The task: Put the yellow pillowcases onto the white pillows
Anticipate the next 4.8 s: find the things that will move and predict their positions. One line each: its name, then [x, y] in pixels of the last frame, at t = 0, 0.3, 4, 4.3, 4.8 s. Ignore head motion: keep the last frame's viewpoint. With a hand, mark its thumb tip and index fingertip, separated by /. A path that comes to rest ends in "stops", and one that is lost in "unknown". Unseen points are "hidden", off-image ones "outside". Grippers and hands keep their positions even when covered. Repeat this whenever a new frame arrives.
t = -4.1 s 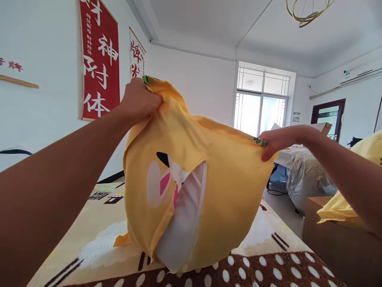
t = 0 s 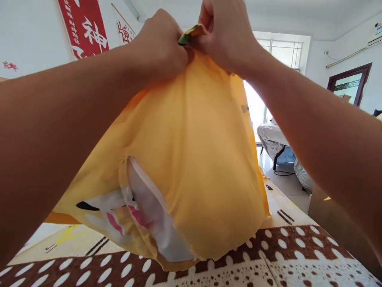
yellow pillowcase with cartoon print: [179, 159] [154, 156] [190, 201] [196, 228] [184, 235]
white pillow: [156, 215] [125, 216] [181, 245] [185, 198] [185, 195]
left hand: [191, 61]/[181, 63] [144, 66]/[142, 63] [121, 160]/[112, 166] unknown

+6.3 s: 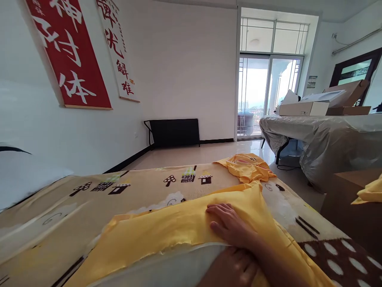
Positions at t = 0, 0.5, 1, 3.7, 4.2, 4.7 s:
yellow pillowcase with cartoon print: [191, 231] [199, 228] stops
white pillow: [170, 269] [172, 269] [175, 268] hidden [172, 266] [176, 264]
right hand: [212, 223]/[207, 213] [222, 248]/[207, 220] [244, 209]/[240, 210] [268, 199]/[261, 194] [265, 201]/[257, 193] [266, 199]/[257, 191]

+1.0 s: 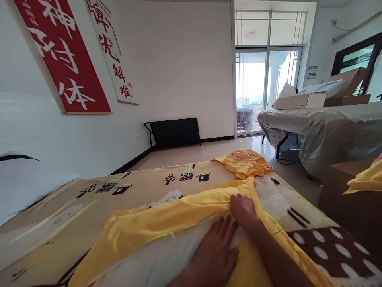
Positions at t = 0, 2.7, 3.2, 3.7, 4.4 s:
white pillow: [164, 257] hidden [166, 256] [168, 254] [171, 251]
right hand: [233, 203]/[229, 204] [258, 193]/[252, 189] [253, 195]/[245, 187] [255, 193]/[247, 186] [249, 191]/[241, 186]

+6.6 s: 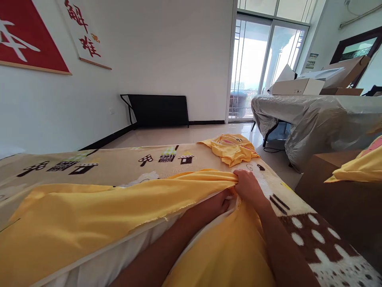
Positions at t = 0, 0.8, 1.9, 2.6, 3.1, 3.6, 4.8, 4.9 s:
yellow pillowcase with cartoon print: [158, 215] [155, 217] [153, 219] [152, 218] [150, 217] [151, 217] [149, 222] [148, 223]
white pillow: [125, 257] [116, 262] [112, 264] [119, 261] [114, 264] [118, 261] hidden hidden
left hand: [231, 199]/[237, 198] [230, 197]/[233, 194] [229, 198]/[235, 193] [227, 188]/[227, 182] [226, 182]/[228, 175] [224, 182]/[225, 175] unknown
right hand: [240, 185]/[233, 182] [232, 182]/[225, 181] [235, 181]/[227, 177] [231, 183]/[224, 183] [231, 184]/[222, 183] [229, 183]/[222, 184] [227, 185]/[223, 184] [223, 186]/[217, 181]

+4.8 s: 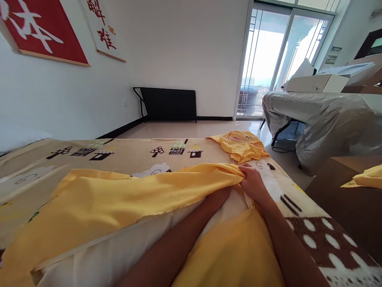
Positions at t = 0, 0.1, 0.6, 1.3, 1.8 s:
yellow pillowcase with cartoon print: [164, 209] [164, 210] [165, 209] [172, 202] [166, 208]
right hand: [239, 180]/[235, 179] [236, 180]/[229, 176] [232, 183]/[229, 183] [234, 178]/[231, 176] [256, 161]/[248, 163]

